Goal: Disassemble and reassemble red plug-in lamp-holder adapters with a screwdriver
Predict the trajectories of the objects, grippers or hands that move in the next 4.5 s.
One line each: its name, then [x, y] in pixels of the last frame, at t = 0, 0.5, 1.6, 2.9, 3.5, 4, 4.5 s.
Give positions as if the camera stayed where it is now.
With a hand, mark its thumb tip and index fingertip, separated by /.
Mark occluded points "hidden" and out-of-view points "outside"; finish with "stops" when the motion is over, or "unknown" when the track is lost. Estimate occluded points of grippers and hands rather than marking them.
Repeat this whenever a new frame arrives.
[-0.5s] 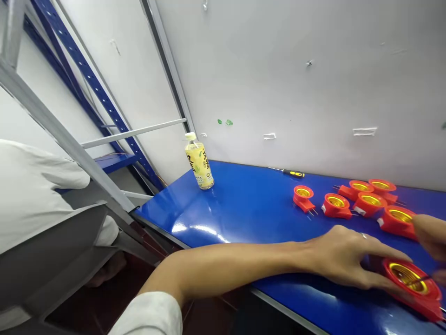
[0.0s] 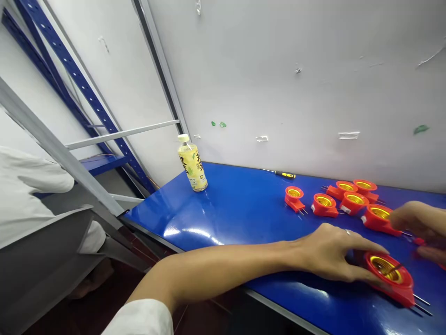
red-handled screwdriver: hidden hidden [430, 248] [387, 256] outside outside outside
red lamp socket cup with brass thread: [387, 270] [383, 259] [383, 246] [320, 235] [331, 232] [345, 229] [345, 229]
red adapter housing shell: [400, 292] [394, 279] [392, 263] [368, 258] [376, 260] [432, 252] outside
red adapter cover plate: hidden hidden hidden [365, 251] [376, 255] hidden hidden
left hand: [395, 292]/[388, 254] [395, 281]/[392, 246] [385, 258]/[392, 236] [323, 246]/[324, 222] [379, 268]/[370, 246] [433, 244]/outside outside

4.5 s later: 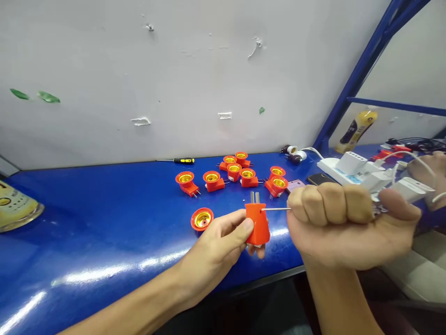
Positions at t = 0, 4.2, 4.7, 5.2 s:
red-handled screwdriver: [289, 209] hidden [298, 232] [299, 229]
red adapter housing shell: [257, 224] [248, 233] [247, 228] [247, 228]
left hand: [257, 214]/[268, 237] [252, 217]/[246, 245] [252, 216]/[247, 242] [251, 216]/[249, 242]

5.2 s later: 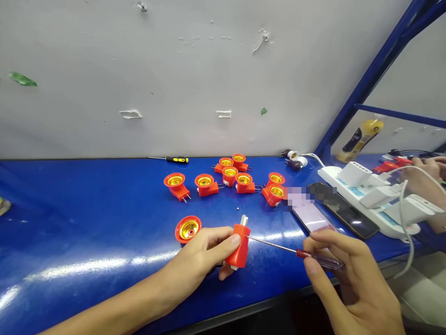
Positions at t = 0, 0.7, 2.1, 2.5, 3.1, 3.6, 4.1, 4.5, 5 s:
red-handled screwdriver: [300, 253] [291, 237] [310, 236] [303, 256] [272, 249] [267, 247] [253, 244] [244, 243] [249, 243]
red adapter housing shell: [240, 246] [238, 253] [236, 256] [239, 255] [238, 254] [237, 254] [244, 251] stops
red adapter cover plate: hidden [236, 252] [236, 250] [239, 249] [237, 250] [236, 250] [242, 247] stops
left hand: [245, 235]/[241, 265] [246, 255]/[235, 262] [249, 218]/[253, 221] [246, 268]/[238, 250] [240, 263]/[238, 257] [241, 258]/[240, 259] [237, 260]/[240, 261] [243, 268]/[239, 261] [241, 262]/[239, 264]
right hand: [311, 257]/[312, 237] [298, 241]/[293, 238] [309, 234]/[313, 230] [320, 248]/[307, 249] [262, 244]/[255, 251] [255, 244]/[257, 253] [246, 234]/[264, 244] [253, 233]/[266, 243] [253, 241]/[273, 249]

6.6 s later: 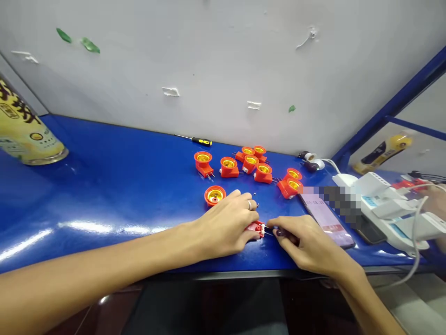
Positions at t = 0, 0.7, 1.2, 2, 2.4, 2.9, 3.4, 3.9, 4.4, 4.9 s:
red-handled screwdriver: [278, 233] [292, 229] [290, 245] [293, 235] [290, 240] [288, 244] [281, 247] [276, 246] [273, 243] [279, 238]
white switch with wire and plug pin: hidden hidden hidden [254, 239] [256, 236] [256, 235] [255, 234] [255, 233] [261, 236] [265, 236]
metal plug pin with white base: [268, 229] [270, 208] stops
left hand: [262, 234]/[256, 231] [262, 234]/[253, 231] [262, 244]/[253, 226] [251, 236]/[253, 231] [253, 234]/[253, 232] [252, 233]/[254, 230] [251, 233]/[253, 230] [250, 233]/[253, 230] [254, 236]/[254, 232] [257, 227]/[260, 224]
right hand: [278, 230]/[267, 228] [282, 226]/[273, 213] [281, 238]/[273, 233] [287, 229]/[282, 231] [282, 241]/[282, 245] [282, 245]/[277, 241] [280, 252]/[272, 245] [278, 251]/[272, 247] [275, 248]/[271, 248] [281, 244]/[278, 244]

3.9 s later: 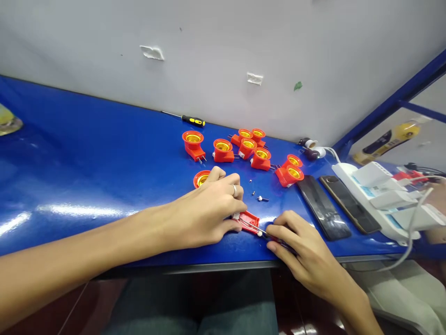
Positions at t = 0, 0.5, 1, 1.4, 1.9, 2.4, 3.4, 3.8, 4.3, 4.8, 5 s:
red-handled screwdriver: [270, 236] [267, 234] [274, 229] [293, 227] [294, 216] [299, 211] stops
white switch with wire and plug pin: [248, 225] [255, 228] [260, 229] [259, 233] [264, 229] [279, 243] [247, 245] [244, 245] [248, 220] stops
left hand: [243, 224]/[246, 220] [247, 228]/[247, 222] [250, 218]/[254, 214] [249, 221]/[249, 218] [252, 214]/[247, 218] [262, 231]/[253, 233] [209, 183]/[210, 186] [235, 244]/[229, 245] [235, 211]/[245, 212] [236, 211]/[240, 208] [235, 214]/[238, 210]
right hand: [272, 243]/[266, 238] [269, 240]/[265, 238] [276, 235]/[272, 235] [292, 229]/[291, 232] [294, 216]/[292, 217] [297, 212]/[296, 212] [290, 223]/[291, 218] [268, 250]/[265, 248] [268, 234]/[265, 231] [264, 234]/[257, 229] [263, 233]/[256, 229]

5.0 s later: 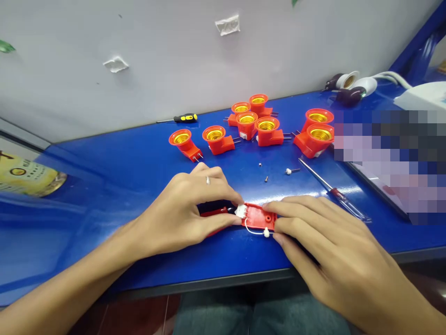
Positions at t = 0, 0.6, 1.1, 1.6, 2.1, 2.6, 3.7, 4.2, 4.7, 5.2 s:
white switch with wire and plug pin: [248, 226] [248, 228] [246, 231] [246, 230] [248, 230] [248, 225] [248, 227] [256, 231] [252, 238] [248, 234]
left hand: [239, 215]/[243, 208] [243, 217]/[245, 211] [242, 218]/[246, 216] [243, 218]/[244, 213] [242, 219]/[244, 219] [239, 214]/[245, 207] [231, 217]/[247, 206] [231, 240]/[236, 238] [246, 228]/[240, 224] [249, 229]/[253, 227]
right hand: [282, 234]/[270, 230] [281, 235]/[269, 231] [280, 236]/[268, 232] [282, 236]/[270, 236] [281, 237]/[270, 233] [283, 235]/[268, 235] [283, 234]/[269, 238] [290, 231]/[280, 230] [289, 224]/[283, 226] [288, 230]/[272, 230]

